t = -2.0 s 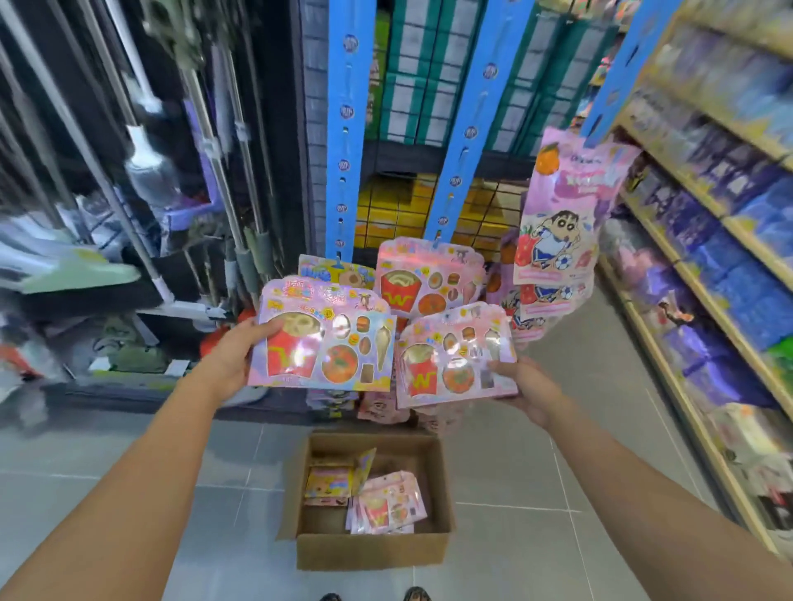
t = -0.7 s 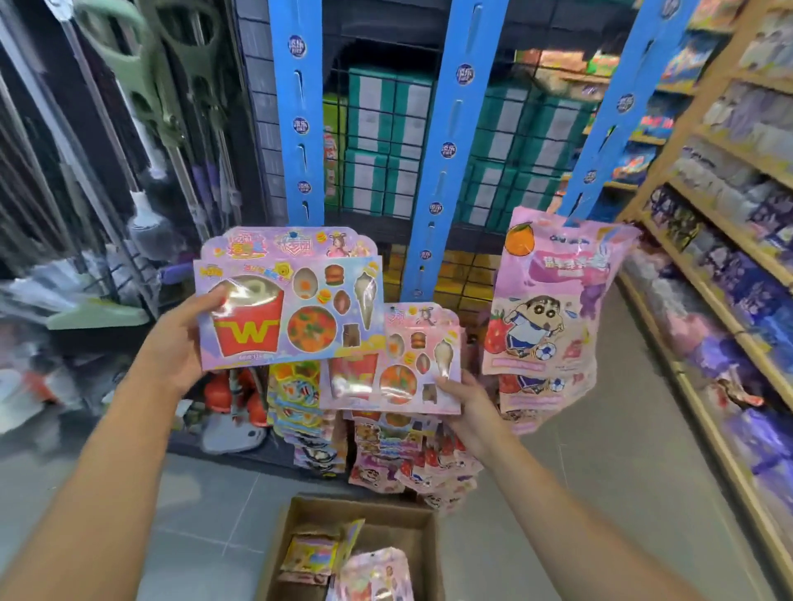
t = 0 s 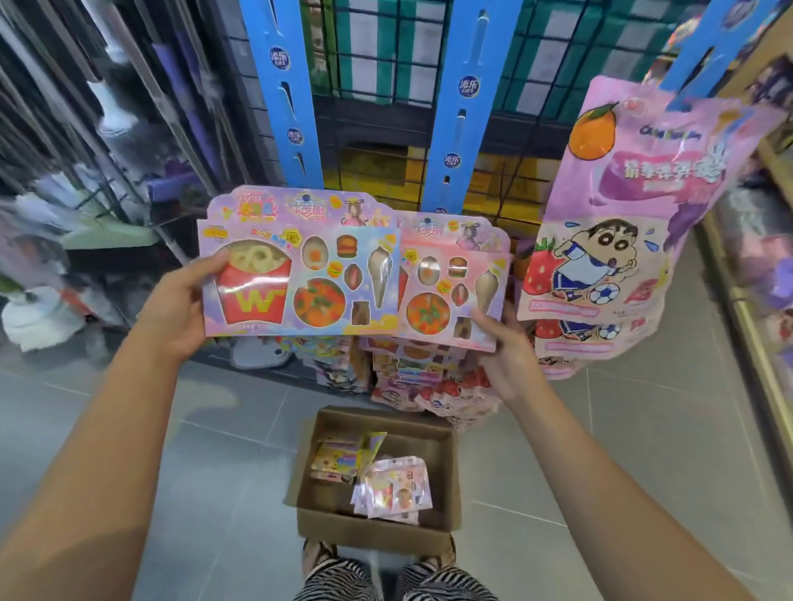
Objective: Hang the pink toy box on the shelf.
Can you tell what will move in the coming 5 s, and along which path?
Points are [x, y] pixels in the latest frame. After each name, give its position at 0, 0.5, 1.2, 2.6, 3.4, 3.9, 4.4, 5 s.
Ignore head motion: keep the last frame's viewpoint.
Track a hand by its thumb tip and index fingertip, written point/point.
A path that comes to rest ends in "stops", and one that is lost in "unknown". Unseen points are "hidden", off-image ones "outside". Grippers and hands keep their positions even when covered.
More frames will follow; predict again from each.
purple-blue fries toy box: [300, 266] [295, 255] [301, 264] [375, 205] [421, 187] [427, 187] [430, 217] [437, 216]
pink fries toy box: [440, 283] [444, 253] [447, 250] [406, 291] stops
left hand: [235, 256]/[256, 260] [227, 241]/[246, 242] [230, 249]/[253, 246] [306, 175]/[314, 163] [368, 139]/[363, 145] [367, 138]/[367, 144] [368, 185]/[367, 201] [360, 236]/[348, 219]
right hand: [466, 314]/[469, 284] [472, 294]/[471, 272] [480, 289]/[473, 272] [456, 230]/[452, 220] [487, 221]/[500, 213] [496, 220]/[504, 217] [501, 236]/[516, 241] [482, 256]/[523, 251]

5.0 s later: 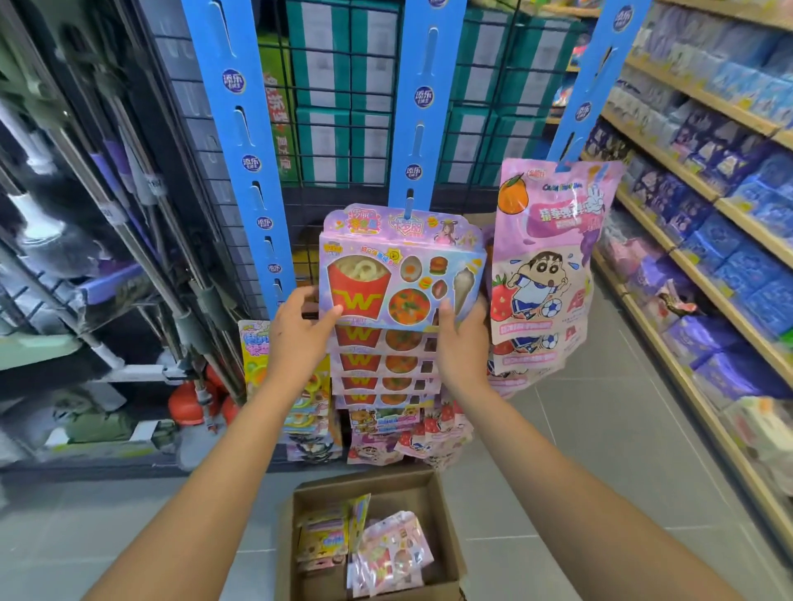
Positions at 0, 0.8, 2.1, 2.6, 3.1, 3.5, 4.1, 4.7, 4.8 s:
pink fries toy box: [394, 549] [394, 549] [403, 556] [410, 544] [414, 536] [414, 525] [389, 519] [412, 535] [438, 538]
pink fries toy box: hidden hidden [393, 570] [409, 562] [411, 560] [403, 556] [363, 538] [344, 529] [342, 529]
left hand: [338, 299]/[321, 285] [347, 535]/[331, 528] [378, 569]/[370, 574] [396, 559]/[389, 552] [404, 562]/[398, 551] [394, 556]/[391, 545] [349, 516]/[350, 517] [318, 518]/[319, 521] [316, 515]/[319, 519]
right hand: [448, 297]/[476, 286] [443, 530]/[455, 523] [410, 521]/[425, 506] [422, 515]/[433, 504] [425, 510]/[436, 498] [432, 502]/[438, 492] [413, 489]/[418, 486] [443, 499]/[450, 500] [447, 495]/[456, 498]

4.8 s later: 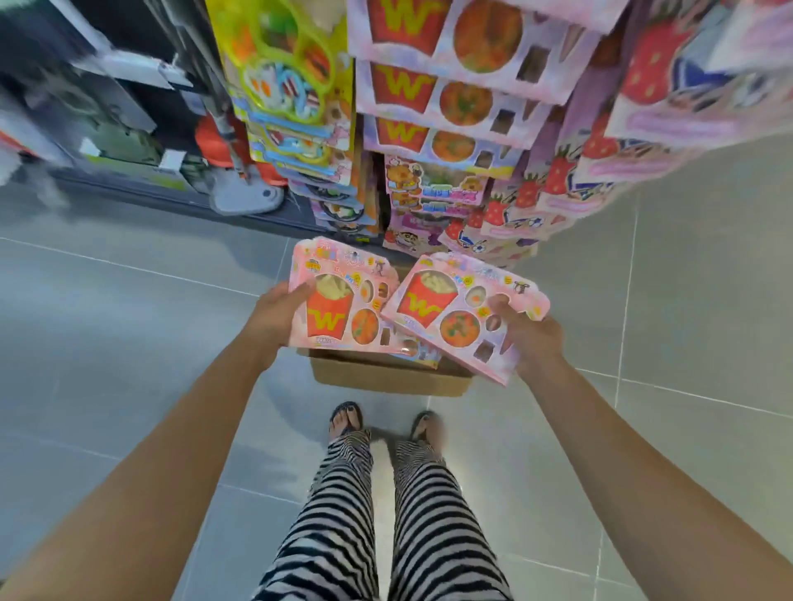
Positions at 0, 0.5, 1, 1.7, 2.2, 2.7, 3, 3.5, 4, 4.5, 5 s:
pink fries toy box: [463, 315] [543, 232] outside hidden hidden hidden hidden hidden hidden outside outside
pink fries toy box: [347, 300] [293, 220] outside outside outside outside outside outside hidden hidden hidden
left hand: [316, 277]/[321, 283] [182, 154]/[223, 193] unknown
right hand: [487, 300]/[497, 306] [612, 192]/[611, 190] unknown

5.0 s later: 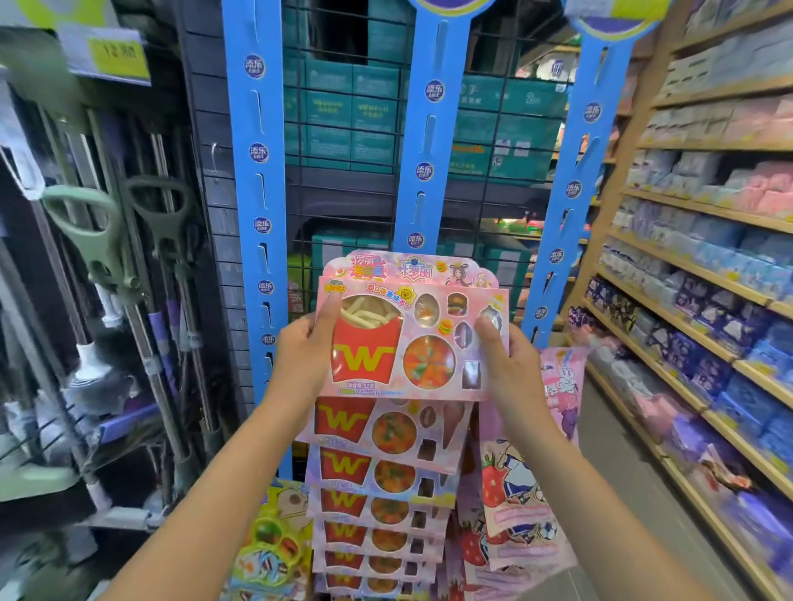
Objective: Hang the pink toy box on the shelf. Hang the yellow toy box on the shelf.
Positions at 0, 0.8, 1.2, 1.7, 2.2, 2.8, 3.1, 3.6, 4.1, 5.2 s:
pink fries toy box: [411, 327] [404, 353] [406, 353] [412, 350] stops
left hand: [331, 289]/[350, 317] [332, 311]/[351, 356] [344, 360]/[325, 386] [306, 496]/[296, 525] outside outside outside outside outside [196, 551]/[194, 569]
right hand: [481, 315]/[468, 321] [473, 334]/[464, 343] [464, 357]/[476, 355] [470, 464]/[499, 450] outside outside outside outside outside [410, 514]/[415, 539]

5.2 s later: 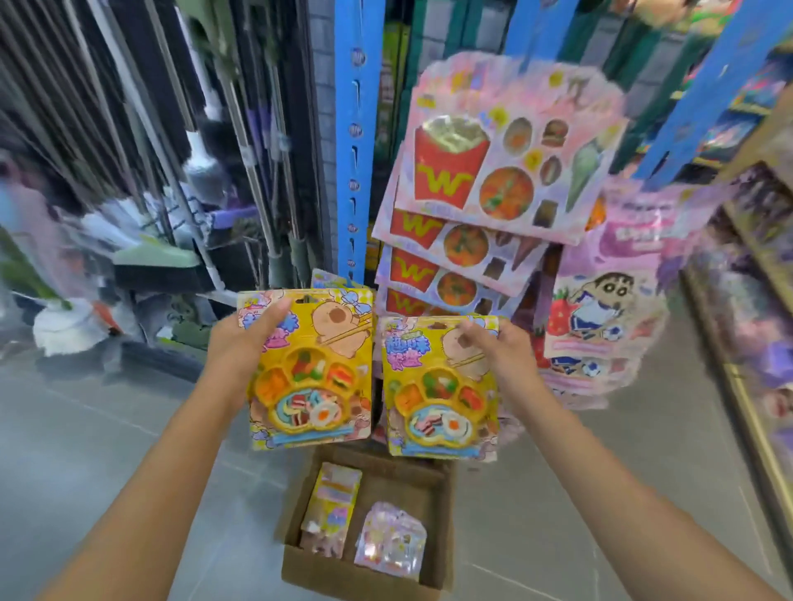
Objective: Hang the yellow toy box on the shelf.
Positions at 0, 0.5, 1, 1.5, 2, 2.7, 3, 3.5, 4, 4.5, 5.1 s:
yellow paw-plate toy pack: [307, 367] [275, 277] [218, 257] [230, 278] [237, 281] [235, 295] [228, 298] [225, 293] [273, 279] [311, 258] [320, 270]
yellow paw-plate toy pack: [440, 387] [428, 295] [301, 307] [307, 287] [314, 293] [321, 268] [327, 287] [334, 294] [341, 260] hidden hidden
left hand: [289, 298]/[287, 313] [246, 187]/[249, 207] [199, 186]/[199, 197] [223, 223]/[223, 233] [231, 231]/[232, 240] [236, 245]/[236, 256] [229, 248]/[229, 258] [224, 240]/[224, 252] [274, 217]/[277, 229] [287, 233]/[293, 240] [298, 234]/[303, 242]
right hand: [465, 319]/[465, 338] [469, 214]/[466, 242] [343, 263]/[338, 279] [334, 266]/[341, 283] [340, 273]/[347, 289] [367, 259]/[361, 265] [370, 263]/[388, 282] [357, 294]/[366, 314] [295, 269]/[307, 264] [351, 253]/[346, 253] [358, 262]/[372, 276]

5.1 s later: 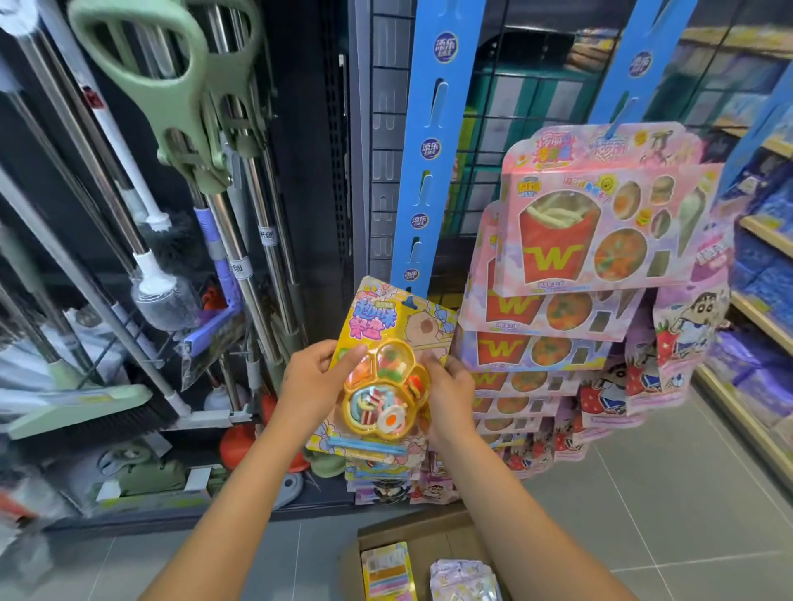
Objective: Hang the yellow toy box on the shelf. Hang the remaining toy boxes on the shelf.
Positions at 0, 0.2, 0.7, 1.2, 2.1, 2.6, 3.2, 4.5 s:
yellow paw-plate toy pack: [384, 372] [397, 374] [410, 365] [404, 357] hidden hidden hidden hidden
yellow paw-plate toy pack: [388, 573] [388, 573] [388, 573] [388, 573] [388, 573] [394, 594] [424, 576] [454, 549]
left hand: [362, 345]/[365, 350] [365, 361]/[368, 380] [376, 374]/[369, 406] [369, 413]/[370, 457] [400, 582]/[401, 587] [391, 583]/[391, 580] [392, 577]/[391, 573] [399, 583]/[397, 594]
right hand: [423, 347]/[429, 354] [436, 354]/[437, 358] [433, 383]/[457, 396] [456, 422]/[461, 428] [439, 577]/[430, 554] [406, 584]/[401, 574] [435, 553]/[449, 567] [468, 532]/[459, 537]

